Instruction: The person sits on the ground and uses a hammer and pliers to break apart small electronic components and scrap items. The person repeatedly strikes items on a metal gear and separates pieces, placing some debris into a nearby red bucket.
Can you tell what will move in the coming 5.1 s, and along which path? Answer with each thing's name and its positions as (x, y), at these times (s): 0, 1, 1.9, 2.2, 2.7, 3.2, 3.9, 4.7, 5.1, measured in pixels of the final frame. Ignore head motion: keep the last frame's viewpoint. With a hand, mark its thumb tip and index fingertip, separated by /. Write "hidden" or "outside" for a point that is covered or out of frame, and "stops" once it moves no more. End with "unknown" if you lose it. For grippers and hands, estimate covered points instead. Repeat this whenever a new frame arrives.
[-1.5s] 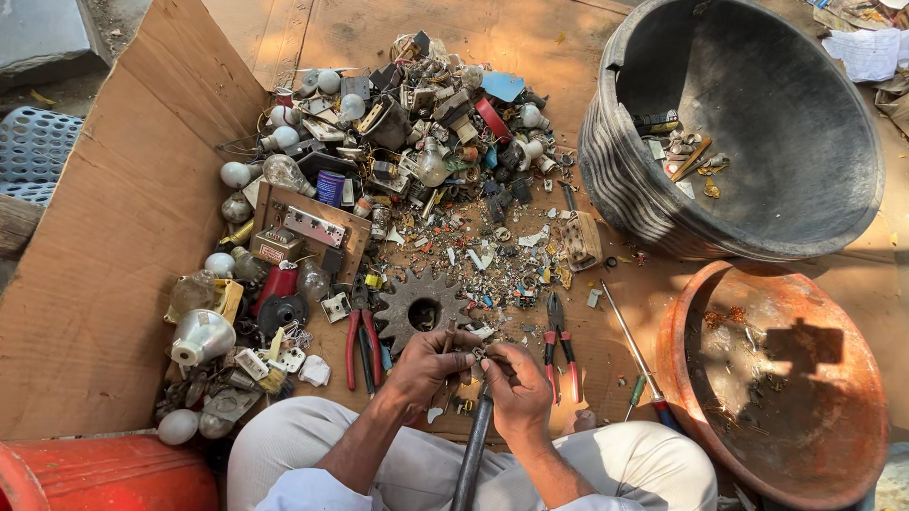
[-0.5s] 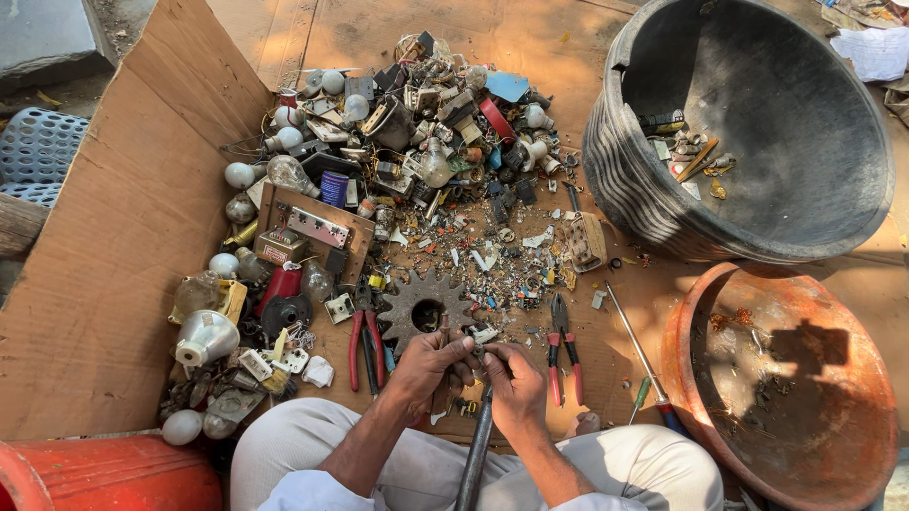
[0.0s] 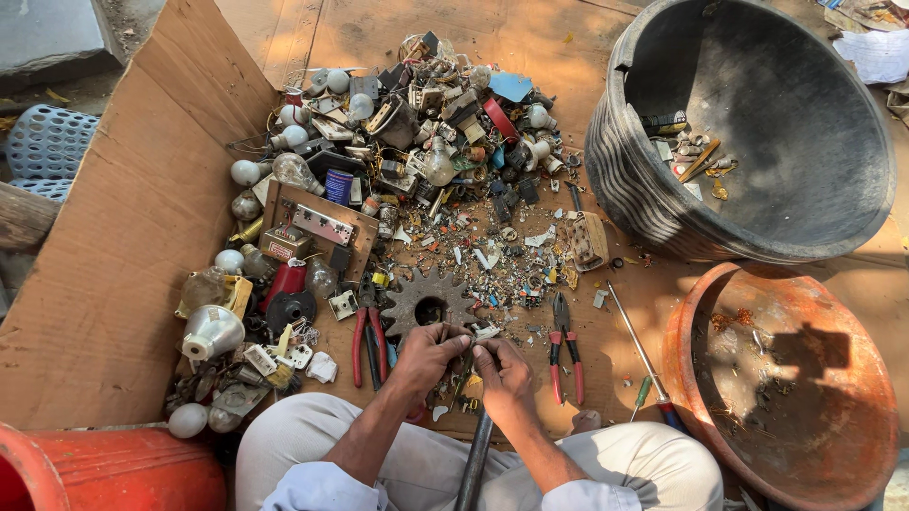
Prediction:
metal hammer with dark handle: (479, 446) (479, 446) (479, 446) (479, 446) (479, 446) (491, 434) (517, 433) (637, 384) (554, 379)
small brown circuit board: (466, 348) (431, 313) (429, 305) (434, 311) (438, 314) (439, 319) (447, 333) (449, 328) (447, 337)
left hand: (467, 339)/(470, 342) (440, 319)/(448, 294) (434, 311)/(437, 308) (442, 317)/(444, 310) (446, 318)/(446, 307) (442, 332)/(435, 322) (441, 335)/(439, 327) (440, 337)/(440, 330) (441, 342)/(441, 336)
right hand: (477, 350)/(478, 349) (473, 351)/(474, 339) (433, 348)/(435, 333) (431, 347)/(436, 335) (435, 348)/(442, 327) (500, 379)/(505, 369) (502, 407)/(507, 410) (579, 388)/(605, 360) (543, 406)/(559, 352)

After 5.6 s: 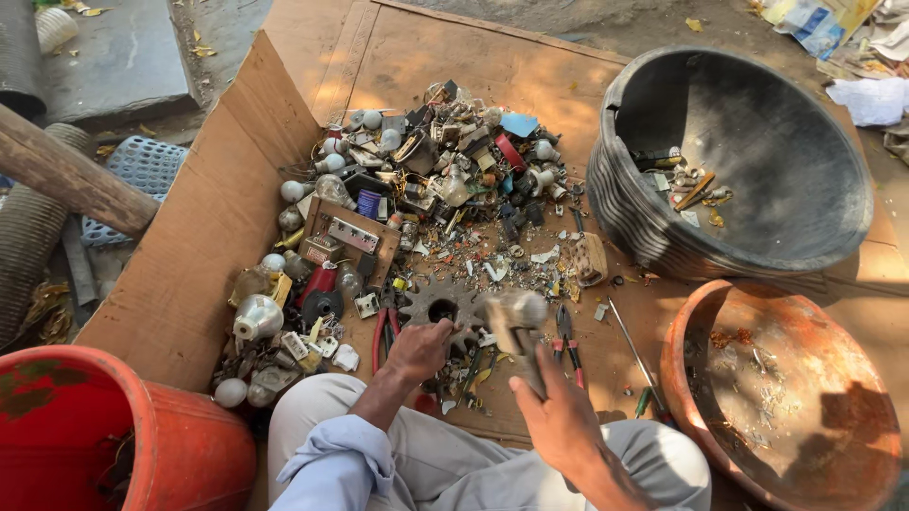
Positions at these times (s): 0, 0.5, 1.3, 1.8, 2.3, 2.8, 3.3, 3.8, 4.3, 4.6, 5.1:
metal hammer with dark handle: (528, 362) (522, 366) (508, 434) (496, 444) stops
small brown circuit board: (452, 334) (451, 332) (435, 317) (474, 337) (449, 357) (417, 339) (451, 322) hidden hidden hidden hidden
left hand: (446, 333)/(449, 330) (440, 339)/(444, 334) (438, 318)/(445, 312) (473, 342)/(477, 337) (435, 314)/(445, 329) (393, 297)/(410, 309) (446, 323)/(448, 323) (367, 324)/(362, 315) (419, 292)/(413, 284) (425, 283)/(421, 282) (430, 282)/(426, 282)
right hand: (521, 386)/(539, 352) (512, 383)/(535, 345) (493, 427)/(499, 429) (489, 369)/(495, 353) (461, 392)/(467, 381) (499, 375)/(491, 349) (703, 339)/(726, 322) (495, 445)/(492, 409) (452, 436)/(435, 412) (519, 260)/(520, 259) (504, 260)/(508, 250)

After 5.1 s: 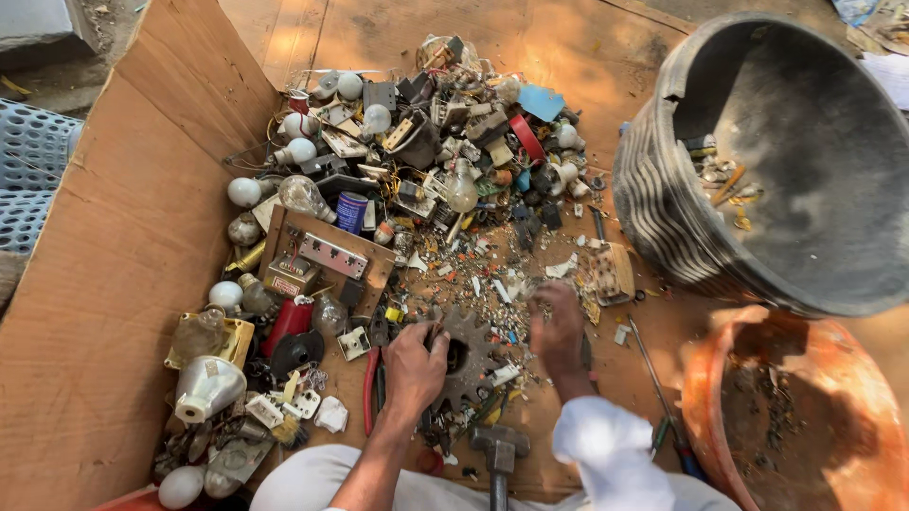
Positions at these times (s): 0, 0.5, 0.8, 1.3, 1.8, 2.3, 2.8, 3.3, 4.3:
small pale scrap fragment: hidden (518, 386) (508, 384) (454, 442) hidden hidden hidden hidden hidden
left hand: (440, 335)/(434, 331) (479, 356)/(480, 363) (497, 388)/(491, 388) (443, 317)/(442, 325) (405, 321)/(421, 328) (516, 447)/(501, 448) (517, 452)/(501, 446) (513, 446)/(499, 443) (528, 439)/(513, 433)
right hand: (528, 303)/(536, 294) (517, 394)/(520, 395) (523, 395)/(534, 379) (464, 441)/(452, 426) (458, 497)/(459, 464) (584, 324)/(592, 310) (575, 314)/(564, 311) (573, 307)/(571, 302) (754, 362)/(763, 358)

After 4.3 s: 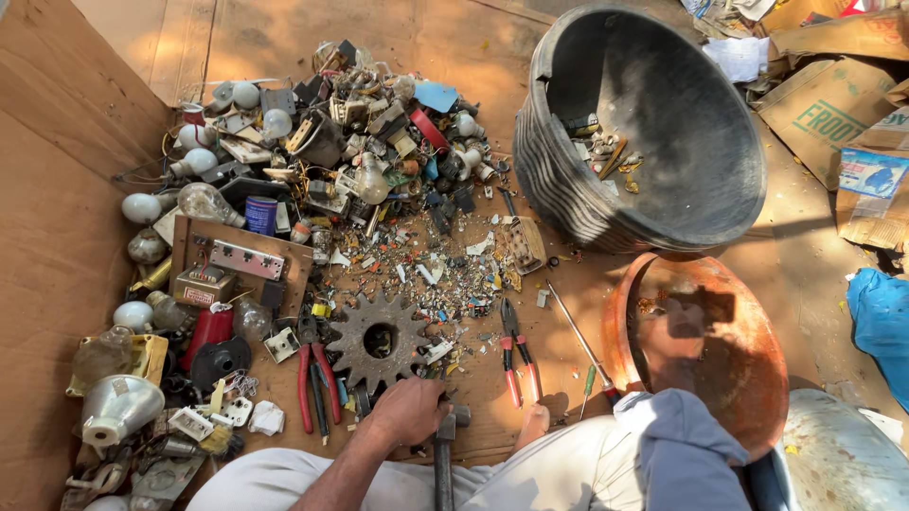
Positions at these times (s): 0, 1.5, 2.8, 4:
left hand: (448, 405)/(435, 403) (492, 357)/(482, 346) (385, 328)/(375, 331) (397, 322)/(401, 327)
right hand: (636, 295)/(643, 290) outside (478, 293)/(481, 295) (475, 310)/(469, 308)

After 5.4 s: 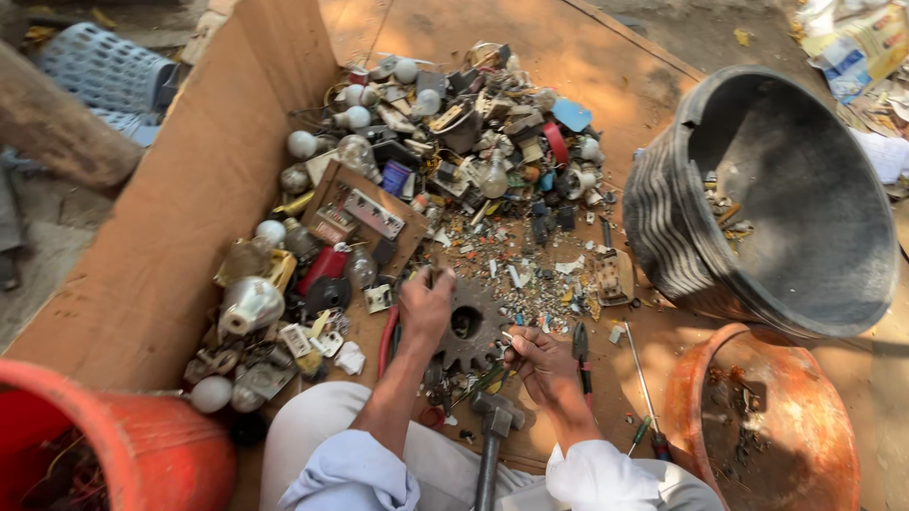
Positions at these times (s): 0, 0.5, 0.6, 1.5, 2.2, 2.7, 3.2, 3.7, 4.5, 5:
metal hammer with dark handle: (490, 461) (490, 461) (490, 461) (490, 461) (502, 463) (549, 410) (550, 383) (511, 389) (530, 401) (497, 404)
small white and metal electrical component: hidden hidden hidden (509, 354) (471, 333) (443, 293) (437, 285) (434, 292) (464, 328) (469, 333)
left hand: (449, 271)/(450, 281) (354, 234)/(360, 234) (358, 235)/(365, 237) (494, 370)/(489, 366) (470, 340)/(469, 335) (455, 292)/(449, 287) (448, 289)/(441, 289) (449, 285)/(440, 280) (458, 342)/(462, 336) (465, 341)/(463, 336)
right hand: (520, 339)/(513, 332) (439, 368)/(419, 345) (445, 373)/(427, 347) (509, 379)/(531, 345) (495, 422)/(491, 437) (521, 413)/(553, 385) (527, 400)/(552, 371) (506, 407)/(521, 368) (518, 384)/(518, 385) (493, 385)/(497, 385)

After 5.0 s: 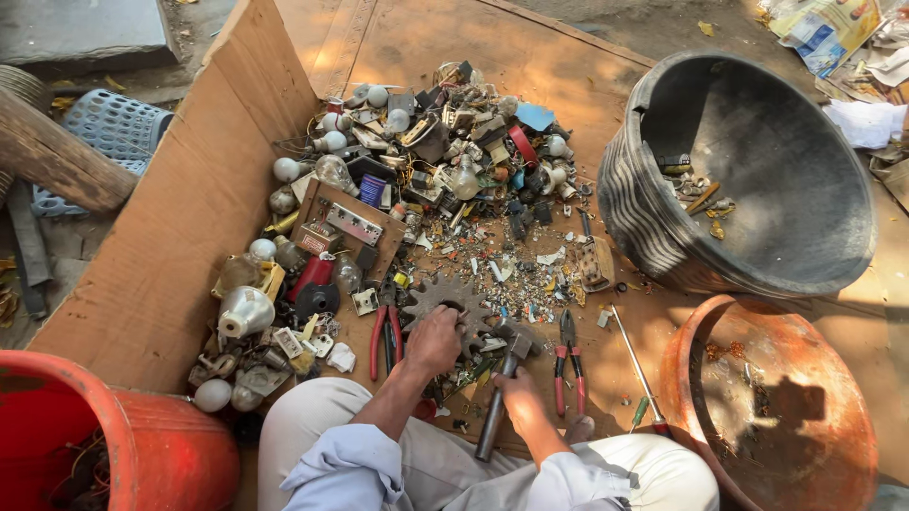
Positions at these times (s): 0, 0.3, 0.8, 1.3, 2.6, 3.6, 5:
small white and metal electrical component: (460, 319) (461, 320) (469, 318) (478, 323) hidden hidden hidden
left hand: (457, 327)/(455, 323) (450, 329)/(454, 328) (459, 329)/(455, 325) (472, 323)/(466, 326) (464, 304)/(465, 313) (469, 310)/(467, 317) (408, 264)/(407, 276)
right hand: (495, 373)/(500, 373) (496, 356)/(506, 344) (477, 332)/(472, 310) (487, 327)/(480, 325) (676, 359)/(662, 352) (574, 287)/(576, 285) (573, 313)/(570, 306)

